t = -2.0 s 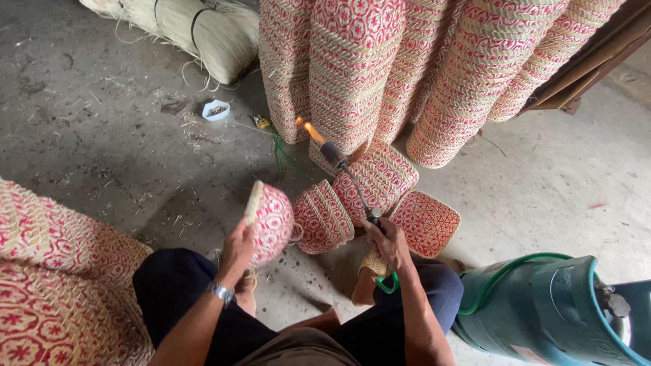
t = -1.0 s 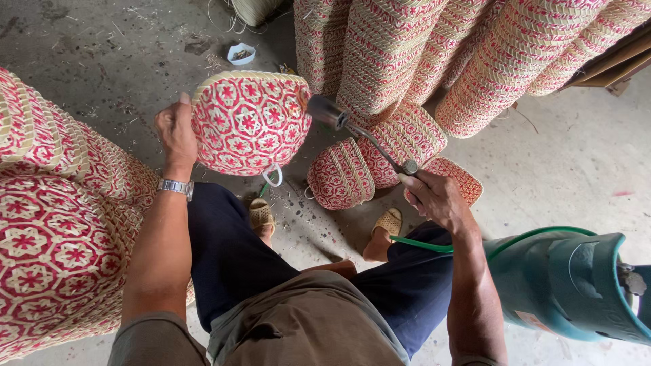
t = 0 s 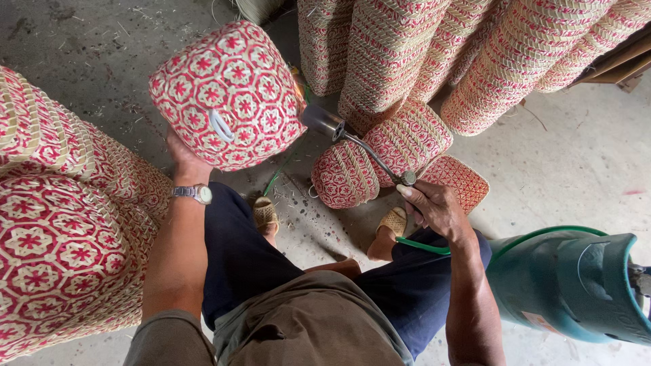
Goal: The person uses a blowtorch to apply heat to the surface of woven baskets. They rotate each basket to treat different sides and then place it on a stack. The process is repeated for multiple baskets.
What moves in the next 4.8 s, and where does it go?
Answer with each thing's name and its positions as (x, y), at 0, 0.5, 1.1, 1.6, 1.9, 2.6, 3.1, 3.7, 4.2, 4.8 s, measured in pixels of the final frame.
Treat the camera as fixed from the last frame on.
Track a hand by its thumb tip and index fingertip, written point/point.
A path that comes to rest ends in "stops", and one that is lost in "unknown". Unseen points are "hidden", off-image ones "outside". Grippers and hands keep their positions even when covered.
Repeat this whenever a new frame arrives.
gas blowtorch: (363, 145) (355, 152) (362, 144) (373, 130) (365, 142) (349, 154) (340, 128) (326, 145) (329, 161) (342, 166)
red patterned woven basket with loop: (230, 97) (227, 83) (236, 78) (253, 111) (261, 114) (245, 108) (260, 116) (253, 125) (239, 115) (241, 116)
left hand: (168, 115)/(192, 96) (180, 114)/(208, 94) (186, 114)/(209, 93) (185, 101)/(203, 112) (205, 104)/(225, 111) (201, 113)/(216, 106) (236, 135)/(247, 130) (246, 133)/(255, 125) (222, 126)/(230, 117) (200, 132)/(212, 119)
right hand: (402, 188)/(407, 206) (391, 192)/(397, 207) (395, 187)/(396, 200) (411, 171)/(411, 191) (403, 179)/(405, 196) (387, 188)/(390, 202) (376, 167)/(376, 172) (363, 176)/(368, 182) (368, 190)/(365, 189) (378, 193)/(373, 193)

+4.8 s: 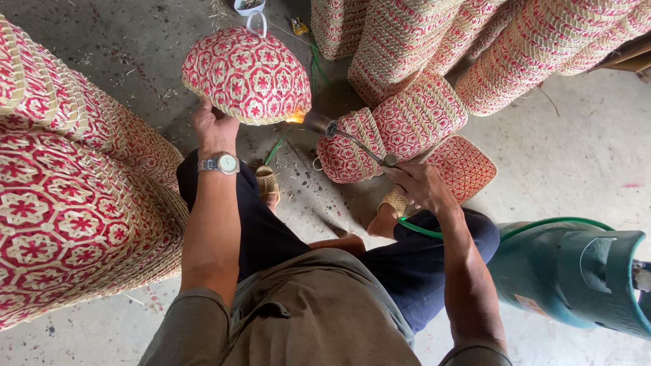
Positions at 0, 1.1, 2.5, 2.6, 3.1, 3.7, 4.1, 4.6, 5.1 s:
gas blowtorch: (356, 142) (383, 111) (383, 107) (375, 110) (388, 93) (382, 88) (384, 77) (398, 76) (381, 95)
red patterned woven basket with loop: (247, 77) (285, 94) (277, 97) (278, 95) (288, 85) (297, 85) (314, 94) (332, 126) (343, 178)
left hand: (201, 92)/(215, 78) (244, 81)/(248, 76) (264, 101)/(266, 90) (275, 108)/(275, 96) (302, 148)/(310, 134) (307, 157)/(315, 143) (330, 160)/(337, 145) (345, 167)/(338, 143) (299, 165)/(298, 155)
right hand: (392, 174)/(386, 173) (421, 152)/(419, 163) (419, 153)/(421, 154) (416, 155)/(422, 167) (410, 137)/(412, 136) (397, 132)/(404, 140) (362, 133)/(385, 127) (392, 137)/(405, 150) (393, 148)/(410, 159)

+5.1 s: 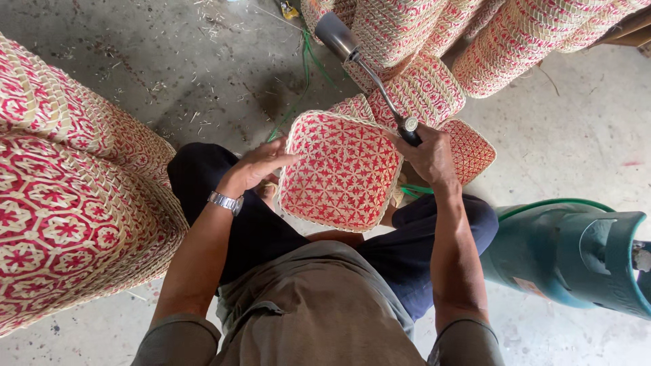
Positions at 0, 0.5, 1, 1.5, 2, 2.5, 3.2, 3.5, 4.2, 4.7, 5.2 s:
gas blowtorch: (377, 83) (343, 130) (348, 117) (367, 97) (366, 91) (381, 98) (360, 81) (374, 115) (368, 123) (340, 101) (347, 124)
red patterned woven basket with loop: (341, 170) (324, 130) (310, 120) (299, 114) (295, 102) (273, 77) (277, 81) (264, 74) (252, 59) (291, 73) (281, 62)
left hand: (295, 157)/(294, 147) (283, 148)/(285, 136) (281, 146)/(273, 131) (273, 144)/(255, 118) (270, 137)/(258, 118) (256, 128)/(250, 114) (257, 129)/(249, 114) (240, 119)/(239, 104) (217, 100)/(218, 85) (265, 122)/(263, 110) (264, 119)/(247, 102)
right hand: (390, 138)/(409, 149) (374, 175)/(380, 158) (366, 160)/(378, 158) (386, 143)/(398, 144) (390, 141)/(404, 136) (400, 149)/(410, 147) (384, 136)/(397, 132) (404, 163)/(412, 158) (403, 173)/(404, 153) (362, 145)/(374, 141) (371, 161)/(380, 152)

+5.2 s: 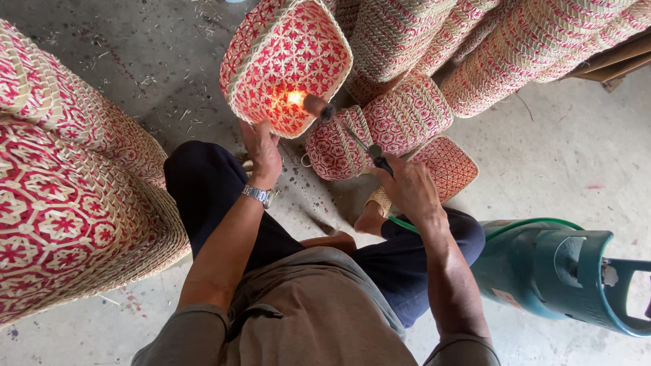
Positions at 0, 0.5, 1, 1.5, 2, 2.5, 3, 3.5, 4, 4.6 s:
gas blowtorch: (351, 132) (334, 132) (338, 124) (352, 101) (354, 136) (351, 145) (333, 148) (438, 82) (459, 77) (423, 86)
red patterned woven basket with loop: (288, 67) (314, 90) (319, 102) (306, 100) (294, 81) (295, 79) (330, 116) (320, 98) (351, 108) (330, 142)
left hand: (267, 122)/(250, 103) (281, 134)/(281, 127) (288, 142)/(290, 135) (285, 143)/(280, 135) (273, 130)/(255, 107) (268, 127)/(261, 115) (293, 149)/(294, 140) (297, 152)/(296, 135) (284, 170)/(283, 127) (271, 149)/(296, 144)
right hand: (373, 170)/(381, 161) (363, 169)/(365, 160) (363, 165)/(370, 155) (366, 150)/(381, 150) (378, 173)/(387, 165) (374, 177)/(379, 172) (366, 180)/(366, 164) (399, 140)/(403, 149) (411, 129)/(417, 138) (392, 145)/(399, 152)

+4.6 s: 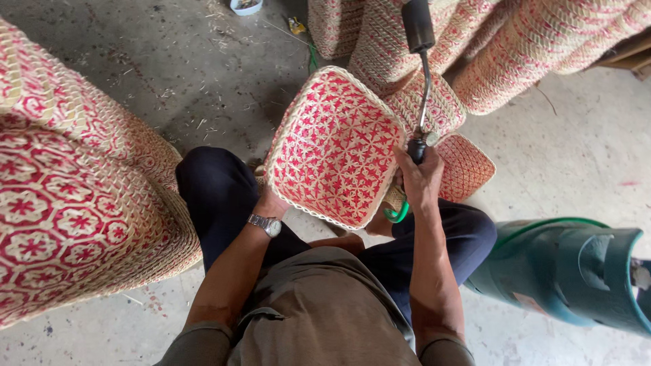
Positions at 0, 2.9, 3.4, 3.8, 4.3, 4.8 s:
gas blowtorch: (426, 89) (351, 94) (348, 79) (359, 81) (382, 60) (388, 67)
red patterned woven basket with loop: (327, 156) (327, 156) (327, 156) (327, 156) (327, 156) (392, 44)
small stack of nested woven baskets: (355, 143) (355, 143) (355, 143) (355, 143) (355, 143) (399, 46)
right hand: (397, 149)/(404, 155) (356, 149)/(365, 154) (352, 136)/(358, 141) (371, 136)/(377, 137) (389, 107)/(399, 107) (398, 113)/(403, 109)

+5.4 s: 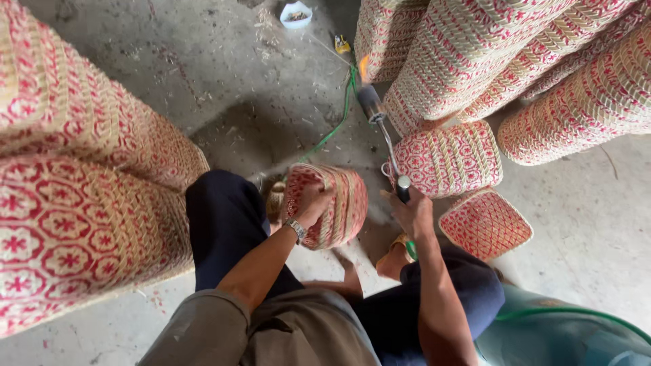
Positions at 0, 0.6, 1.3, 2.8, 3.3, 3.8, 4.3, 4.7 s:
gas blowtorch: (388, 144) (370, 145) (428, 163) (393, 188) (399, 189) (402, 197) (409, 195) (387, 199)
red patterned woven basket with loop: (344, 205) (338, 195) (310, 186) (275, 159) (267, 141) (262, 129) (262, 120) (261, 104)
small stack of nested woven baskets: (313, 206) (269, 246) (313, 338) stops
left hand: (337, 188)/(329, 200) (321, 199)/(320, 210) (301, 190)/(309, 179) (220, 107)/(220, 137) (188, 99)/(200, 103) (179, 108)/(207, 99) (178, 115)/(211, 93) (192, 119)/(216, 94)
right hand: (386, 195)/(397, 197) (353, 194)/(379, 198) (405, 198)/(417, 213) (419, 248)/(436, 244) (433, 250)/(452, 252) (432, 255)/(446, 252) (439, 253)/(452, 254) (418, 255)/(427, 249)

